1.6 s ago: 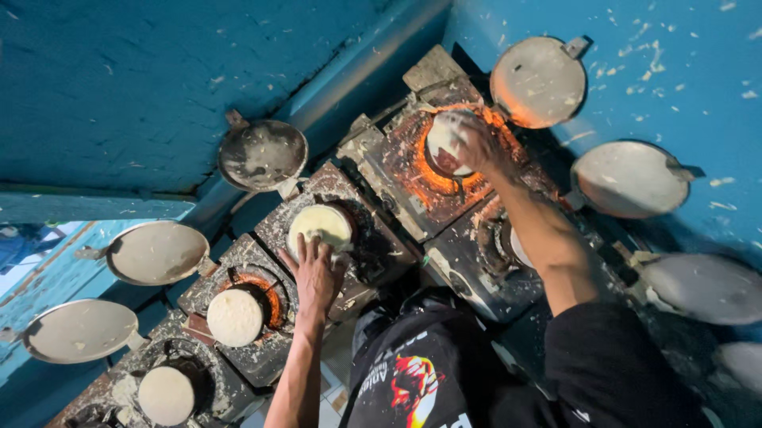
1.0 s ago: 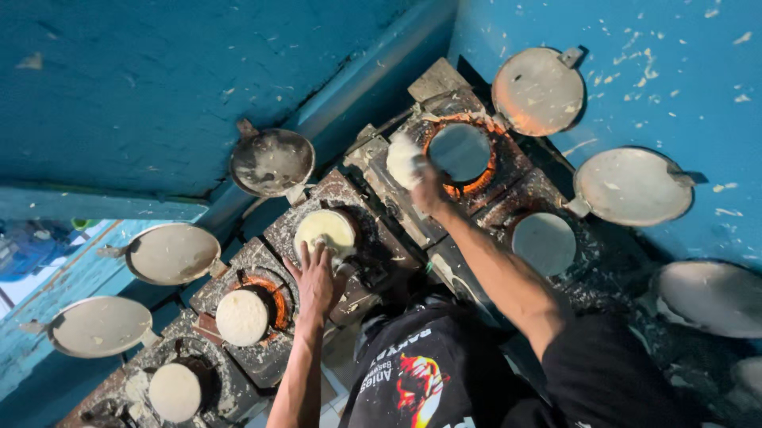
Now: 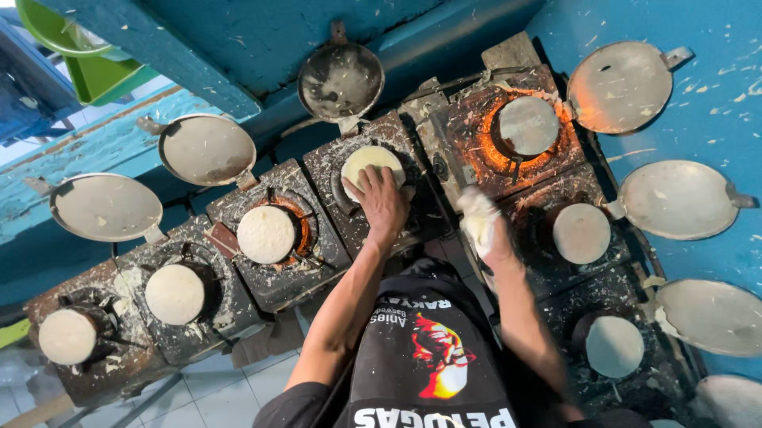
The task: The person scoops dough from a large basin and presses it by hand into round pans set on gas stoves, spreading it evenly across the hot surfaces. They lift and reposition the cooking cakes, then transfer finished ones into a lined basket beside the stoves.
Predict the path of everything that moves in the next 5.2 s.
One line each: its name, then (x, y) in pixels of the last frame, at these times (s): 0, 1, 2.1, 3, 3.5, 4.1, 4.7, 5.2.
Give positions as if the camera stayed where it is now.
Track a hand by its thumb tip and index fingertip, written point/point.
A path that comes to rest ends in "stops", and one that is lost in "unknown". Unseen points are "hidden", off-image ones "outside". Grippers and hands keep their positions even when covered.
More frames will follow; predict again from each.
lump of white dough: (477, 221) (377, 169) (374, 166) (403, 149) (374, 179) (254, 232) (269, 219) (261, 203)
stack of thin round pancakes: (371, 172) (261, 231) (265, 229) (264, 229) (224, 211) (164, 292) (175, 288) (171, 290)
left hand: (407, 192)/(385, 172) (269, 269)/(265, 251) (283, 268)/(271, 239) (280, 270)/(269, 240) (214, 228)/(209, 219) (183, 318)/(175, 307) (195, 303)/(193, 290) (213, 289)/(183, 283)
right hand: (502, 202)/(472, 193) (369, 184)/(357, 168) (364, 166)/(363, 161) (424, 101)/(393, 116) (375, 157)/(356, 166) (246, 252)/(229, 233) (260, 230)/(253, 203) (254, 212)/(251, 205)

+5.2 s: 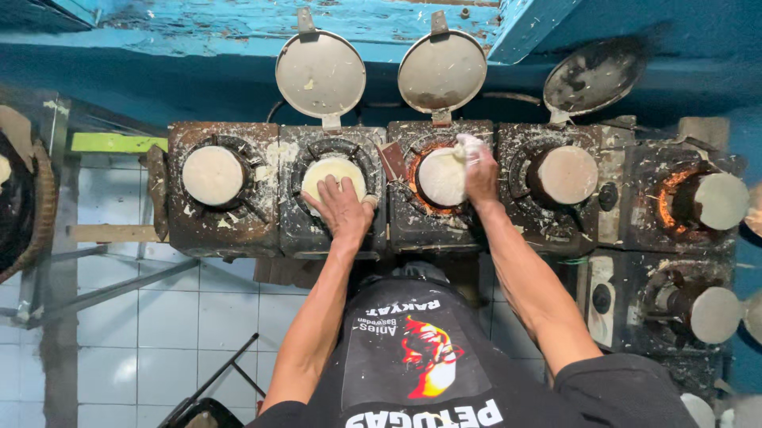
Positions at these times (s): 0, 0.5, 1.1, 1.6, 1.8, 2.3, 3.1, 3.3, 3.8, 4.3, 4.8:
lump of white dough: (469, 150) (443, 168) (512, 148) (444, 210) (393, 191) (336, 181) (330, 188) (346, 167) (319, 177) (360, 161) (387, 197)
stack of thin round pancakes: (333, 184) (330, 184) (329, 185) (294, 173) (209, 135) (218, 173) stops
left hand: (370, 203)/(348, 184) (366, 195)/(344, 187) (369, 197)/(342, 183) (283, 166)/(284, 166) (208, 153)/(203, 146) (211, 209)/(208, 191) (233, 207)/(223, 187) (231, 209)/(222, 184) (231, 203)/(217, 177) (241, 190)/(218, 172) (239, 209)/(222, 182)
right hand: (461, 155)/(450, 146) (457, 142)/(450, 129) (536, 121)/(501, 124) (458, 182)/(434, 179) (392, 185)/(386, 175) (320, 198)/(316, 170) (301, 204)/(301, 175) (331, 170)/(332, 155) (311, 178)/(307, 158) (370, 132)/(362, 145) (421, 175)/(390, 167)

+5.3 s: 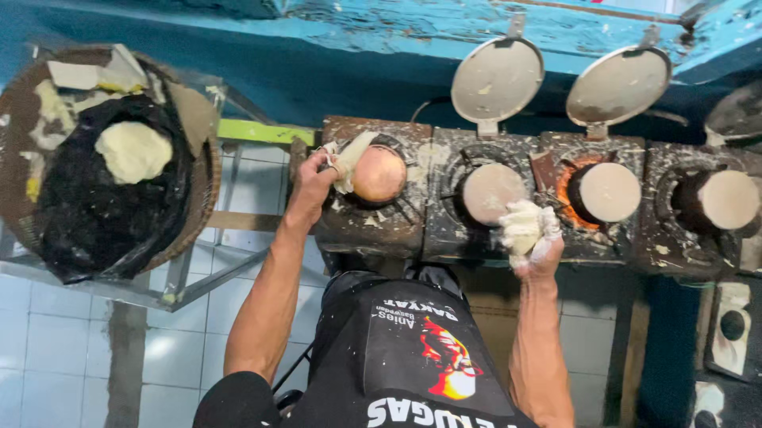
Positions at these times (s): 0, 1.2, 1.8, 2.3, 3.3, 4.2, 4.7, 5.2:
lump of white dough: (526, 229) (405, 237) (399, 228) (438, 207) (374, 174) (438, 163) (420, 235) outside
stack of thin round pancakes: (350, 159) (132, 147) (132, 155) (132, 155) (132, 155) (132, 155) (132, 155) hidden
left hand: (343, 171)/(343, 162) (115, 154)/(70, 156) (63, 173)/(43, 164) (96, 183)/(75, 171) (193, 333)/(223, 325) (258, 306)/(259, 304) (305, 295)/(309, 285) (430, 315)/(428, 310)
right hand: (558, 211)/(523, 204) (419, 225)/(407, 213) (417, 208)/(387, 205) (440, 189)/(445, 175) (356, 178)/(357, 159) (451, 152)/(447, 146) (463, 215)/(438, 206) outside

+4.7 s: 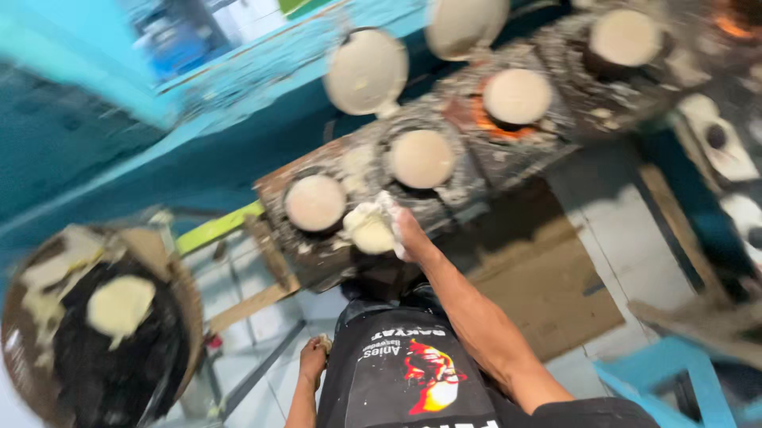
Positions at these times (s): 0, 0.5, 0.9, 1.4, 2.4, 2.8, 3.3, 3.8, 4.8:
lump of white dough: (373, 226) (664, 304) outside outside outside outside outside outside outside
left hand: (325, 336)/(326, 326) (444, 291)/(442, 287) (562, 265)/(558, 263) (685, 279)/(674, 277) outside outside outside outside outside
right hand: (396, 188)/(374, 194) (733, 311)/(686, 280) outside outside outside outside outside outside outside

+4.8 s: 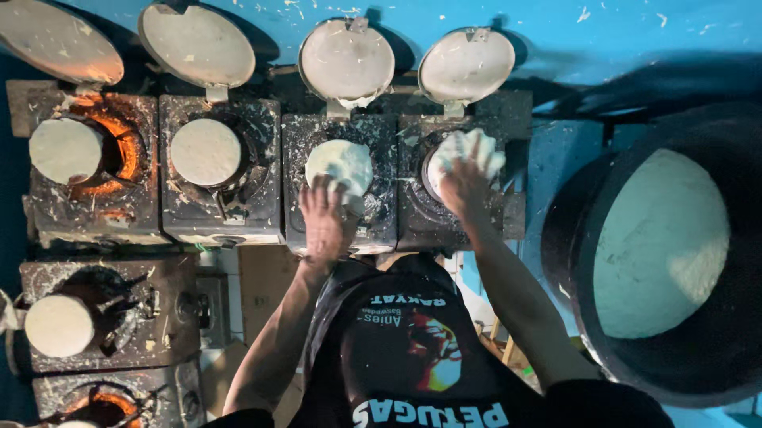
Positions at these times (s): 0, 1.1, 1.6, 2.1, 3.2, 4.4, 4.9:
lump of white dough: (466, 158) (458, 163) (458, 155) (441, 142) (524, 171) (343, 161) (368, 146)
stack of thin round pancakes: (338, 169) (339, 166) (338, 166) (335, 166) (336, 162) (206, 145) (215, 148)
left hand: (352, 204)/(336, 179) (356, 185)/(346, 173) (353, 182)/(342, 173) (356, 175)/(343, 169) (366, 170)/(341, 160) (228, 182)/(221, 164) (238, 183)/(231, 164)
right hand: (437, 178)/(449, 149) (457, 164)/(449, 159) (448, 167)/(445, 148) (426, 145)/(440, 113) (550, 161)/(508, 159) (320, 175)/(317, 152) (337, 161)/(346, 140)

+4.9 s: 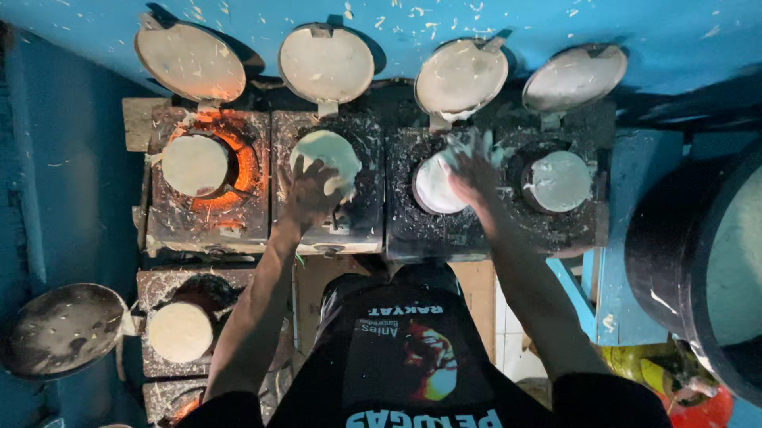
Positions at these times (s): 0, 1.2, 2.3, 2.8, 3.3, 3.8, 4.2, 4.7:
lump of white dough: (467, 158) (435, 172) (520, 168) (442, 164) (319, 154) (326, 146) (320, 152) (317, 150)
stack of thin round pancakes: (325, 162) (318, 158) (314, 157) (225, 113) (189, 153) (199, 154) (195, 152) (191, 150)
left hand: (343, 194)/(334, 177) (350, 179)/(330, 165) (345, 176)/(323, 157) (216, 121)/(196, 113) (217, 178)/(207, 160) (234, 182)/(218, 162) (239, 158)/(210, 151) (218, 151)/(197, 148)
right hand: (436, 173)/(442, 153) (420, 203)/(413, 180) (538, 151)/(511, 145) (451, 135)/(425, 141) (303, 175)/(295, 152) (307, 162)/(303, 132) (315, 160)/(312, 137) (301, 160)/(300, 140)

